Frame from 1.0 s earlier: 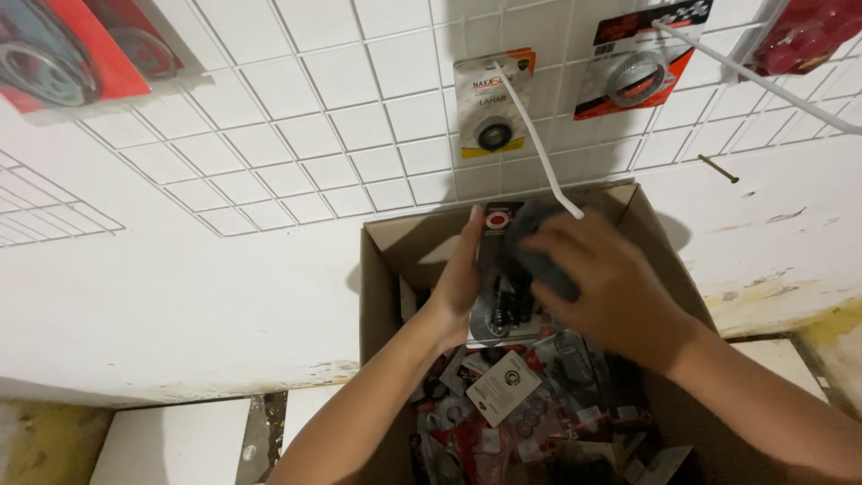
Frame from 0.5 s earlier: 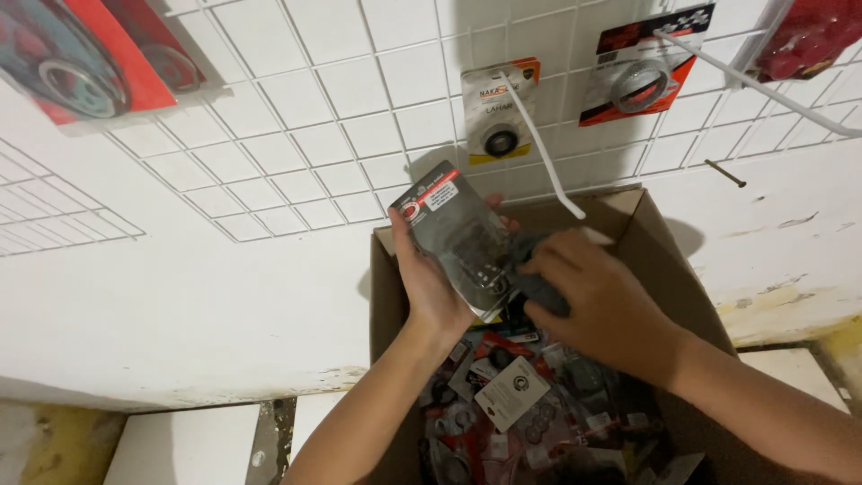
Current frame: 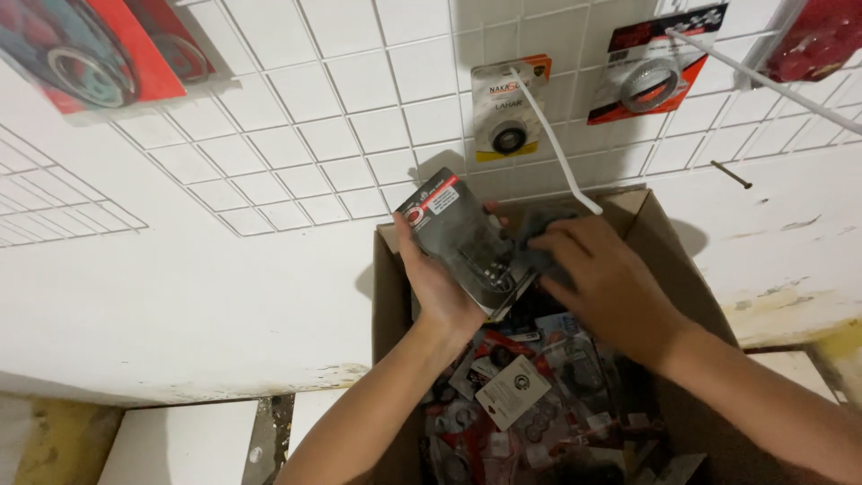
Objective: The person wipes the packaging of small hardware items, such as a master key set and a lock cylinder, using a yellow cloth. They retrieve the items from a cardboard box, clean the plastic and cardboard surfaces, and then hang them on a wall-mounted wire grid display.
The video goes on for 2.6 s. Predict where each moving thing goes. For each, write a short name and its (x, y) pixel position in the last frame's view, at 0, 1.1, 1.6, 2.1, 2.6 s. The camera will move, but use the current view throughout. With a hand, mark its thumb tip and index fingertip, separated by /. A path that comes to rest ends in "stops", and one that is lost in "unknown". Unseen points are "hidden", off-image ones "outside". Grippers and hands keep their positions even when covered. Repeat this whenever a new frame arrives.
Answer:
black and red blister pack of hardware: (466, 245) (506, 263) (521, 281) stops
dark gray cloth: (545, 247) (538, 256) (537, 272) (534, 279) (542, 254)
left hand: (391, 214)/(487, 205) (470, 208)/(541, 208) (501, 223)/(531, 245) (494, 219)/(544, 242) (489, 213)/(541, 231)
right hand: (550, 282)/(535, 245) (543, 300)/(525, 258) (534, 318)/(516, 281) (512, 309)/(505, 276) (532, 277)/(533, 245)

